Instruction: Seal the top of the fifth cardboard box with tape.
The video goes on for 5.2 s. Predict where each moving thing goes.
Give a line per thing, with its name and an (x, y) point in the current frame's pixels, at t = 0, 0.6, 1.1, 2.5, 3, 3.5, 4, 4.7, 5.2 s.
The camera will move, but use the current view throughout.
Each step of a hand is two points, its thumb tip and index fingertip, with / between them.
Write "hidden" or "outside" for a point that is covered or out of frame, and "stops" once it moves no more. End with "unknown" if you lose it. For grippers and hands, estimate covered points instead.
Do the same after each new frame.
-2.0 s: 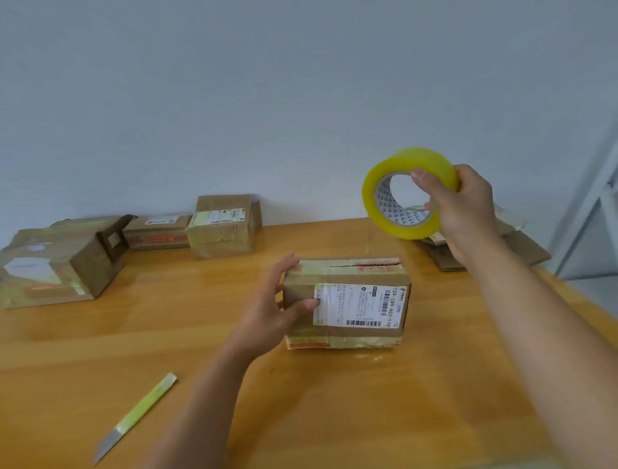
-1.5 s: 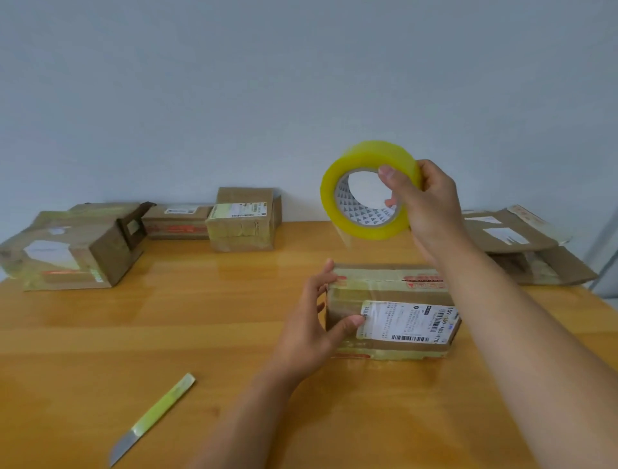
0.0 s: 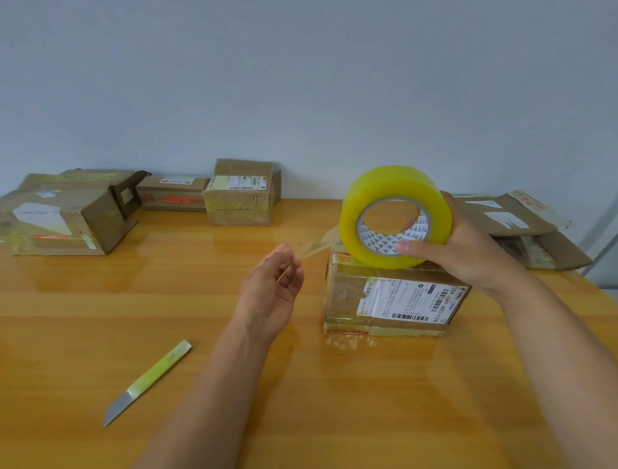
small cardboard box with shipping label and red-printed tape: (391, 293) (391, 293) (391, 293) (396, 295) (367, 284) (355, 282) (355, 281) (360, 282) (366, 278)
yellow roll of packing tape: (395, 217) (413, 219) (417, 219) (417, 220) (384, 209) (367, 210) (383, 210) (379, 211) (423, 213)
left hand: (293, 251)/(291, 246) (305, 259)/(300, 258) (309, 264)/(302, 257) (365, 285)/(329, 243) (322, 268)/(303, 240) (319, 259)/(305, 234) (322, 259)/(309, 237) (341, 267)/(319, 241) (333, 251)/(318, 242)
right hand: (395, 242)/(403, 201) (422, 231)/(436, 190) (430, 232)/(439, 199) (427, 235)/(430, 202) (382, 238)/(396, 211) (367, 243)/(383, 216) (376, 240)/(391, 213) (380, 239)/(387, 219) (431, 227)/(440, 212)

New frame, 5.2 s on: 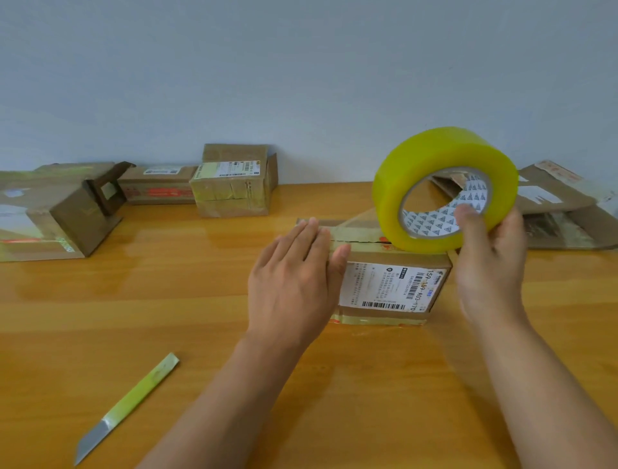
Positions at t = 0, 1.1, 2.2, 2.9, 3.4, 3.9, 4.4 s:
small cardboard box with shipping label and red-printed tape: (379, 273) (343, 271) (348, 269) (347, 269) (297, 254) (283, 253) (279, 250)
yellow roll of packing tape: (445, 191) (436, 185) (440, 187) (439, 187) (431, 211) (419, 220) (408, 226)
left hand: (337, 243)/(319, 232) (323, 249)/(298, 226) (363, 258)/(336, 227) (376, 254)/(348, 233) (328, 243)/(323, 219) (362, 244)/(335, 227) (361, 239)/(343, 214)
right hand: (456, 207)/(467, 189) (443, 202)/(449, 185) (427, 218)/(422, 200) (440, 215)/(450, 198) (434, 231)/(452, 207) (406, 245)/(429, 217) (394, 250)/(403, 227)

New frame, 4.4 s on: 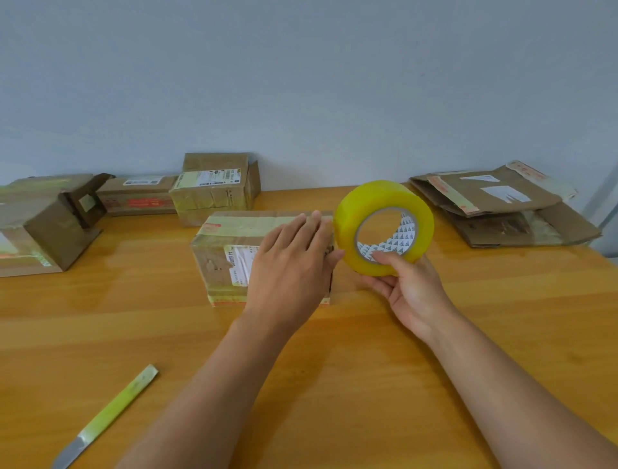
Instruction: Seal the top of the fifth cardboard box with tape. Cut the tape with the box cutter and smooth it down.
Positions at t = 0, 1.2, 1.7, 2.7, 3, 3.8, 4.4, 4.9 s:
small cardboard box with shipping label and red-printed tape: (256, 256) (237, 261) (216, 258) (152, 250) stops
yellow roll of packing tape: (383, 228) (380, 227) (382, 234) (373, 254) (370, 255) (341, 256) stops
yellow-green box cutter: (106, 417) (106, 417) (106, 417) (106, 417) (106, 417) (106, 417) (266, 342) (267, 244)
left hand: (336, 243)/(318, 219) (311, 248)/(309, 229) (285, 248)/(285, 226) (217, 237)/(220, 213) (220, 241)/(221, 206) (179, 248)/(208, 212) (214, 242)/(215, 215) (220, 243)/(213, 224)
right hand: (370, 252)/(378, 230) (372, 250)/(389, 226) (391, 253)/(403, 231) (388, 256)/(406, 236) (376, 259)/(416, 231) (141, 384)/(122, 372) (281, 347)/(278, 346) (284, 255)/(258, 230)

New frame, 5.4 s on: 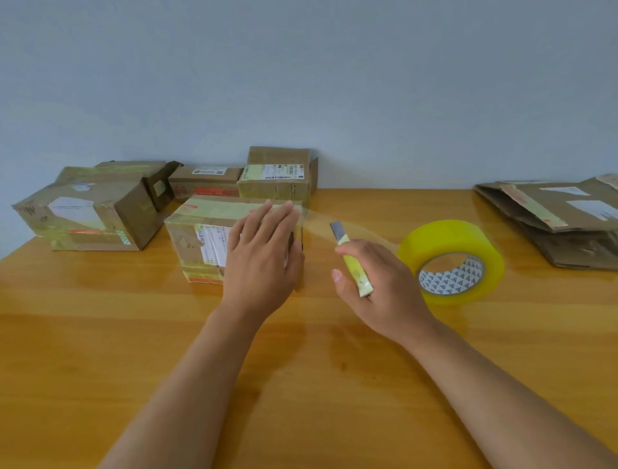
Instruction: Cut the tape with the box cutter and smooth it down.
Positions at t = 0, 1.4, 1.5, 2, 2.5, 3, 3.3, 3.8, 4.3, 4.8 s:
small cardboard box with shipping label and red-printed tape: (229, 240) (232, 240) (231, 240) (232, 240) (231, 239) (232, 240) (231, 240) (214, 240) stops
yellow-green box cutter: (351, 259) (337, 300) (332, 298) (310, 365) stops
left hand: (294, 239)/(294, 212) (298, 238)/(301, 232) (297, 239)/(300, 232) (297, 240)/(302, 229) (300, 237)/(302, 228) (300, 235)/(302, 228) (299, 236)/(302, 227) (281, 234)/(284, 219) (280, 235)/(283, 222) (281, 233)/(277, 211)
right hand: (336, 270)/(337, 251) (331, 301)/(310, 304) (328, 306)/(308, 308) (319, 358)/(311, 344) (344, 256)/(350, 240) (349, 251)/(353, 249) (351, 251)/(349, 248) (346, 272)/(341, 269) (312, 312)/(324, 302) (304, 252)/(301, 258)

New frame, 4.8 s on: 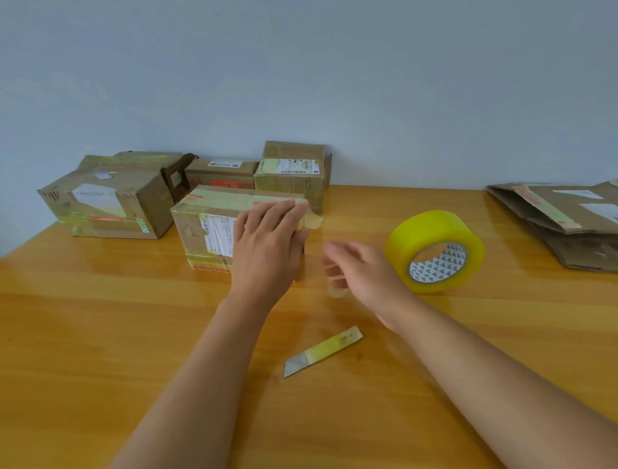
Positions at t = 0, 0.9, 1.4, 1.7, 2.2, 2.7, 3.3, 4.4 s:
small cardboard box with shipping label and red-printed tape: (235, 229) (235, 229) (234, 229) (234, 230) (245, 227) (302, 216) (316, 210) (337, 224)
left hand: (301, 225)/(297, 204) (302, 223)/(293, 208) (290, 221)/(292, 208) (283, 221)/(286, 194) (204, 206)/(166, 189) (254, 207)/(245, 208) (263, 216)/(269, 211) (330, 233)/(270, 213)
right hand: (323, 244)/(319, 250) (303, 231)/(302, 240) (295, 241)/(303, 253) (317, 203)/(310, 220) (301, 209)/(294, 228) (352, 241)/(350, 222) (345, 260)/(377, 214) (364, 241)/(388, 232)

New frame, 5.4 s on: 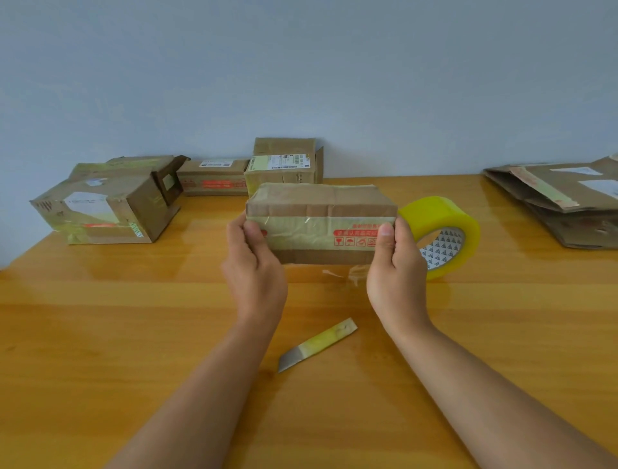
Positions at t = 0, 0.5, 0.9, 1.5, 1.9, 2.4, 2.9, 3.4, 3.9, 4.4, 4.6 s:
small cardboard box with shipping label and red-printed tape: (322, 223) (325, 219) (318, 227) (322, 224) (322, 224) (319, 224) (318, 225) (320, 219) (312, 204) (364, 120) (398, 128)
left hand: (248, 221)/(256, 221) (315, 227)/(256, 208) (246, 226)/(266, 224) (286, 223)/(260, 204) (312, 236)/(242, 197) (257, 229)/(234, 191) (252, 230)/(231, 193) (324, 227)/(244, 195) (281, 208)/(227, 182) (323, 138)/(287, 110) (354, 148)/(333, 123)
right hand: (383, 222)/(377, 217) (345, 230)/(376, 217) (392, 227)/(379, 215) (365, 230)/(372, 216) (344, 236)/(373, 211) (380, 232)/(376, 212) (376, 235)/(368, 217) (347, 231)/(379, 225) (376, 222)/(376, 224) (437, 125)/(433, 123) (461, 133)/(453, 126)

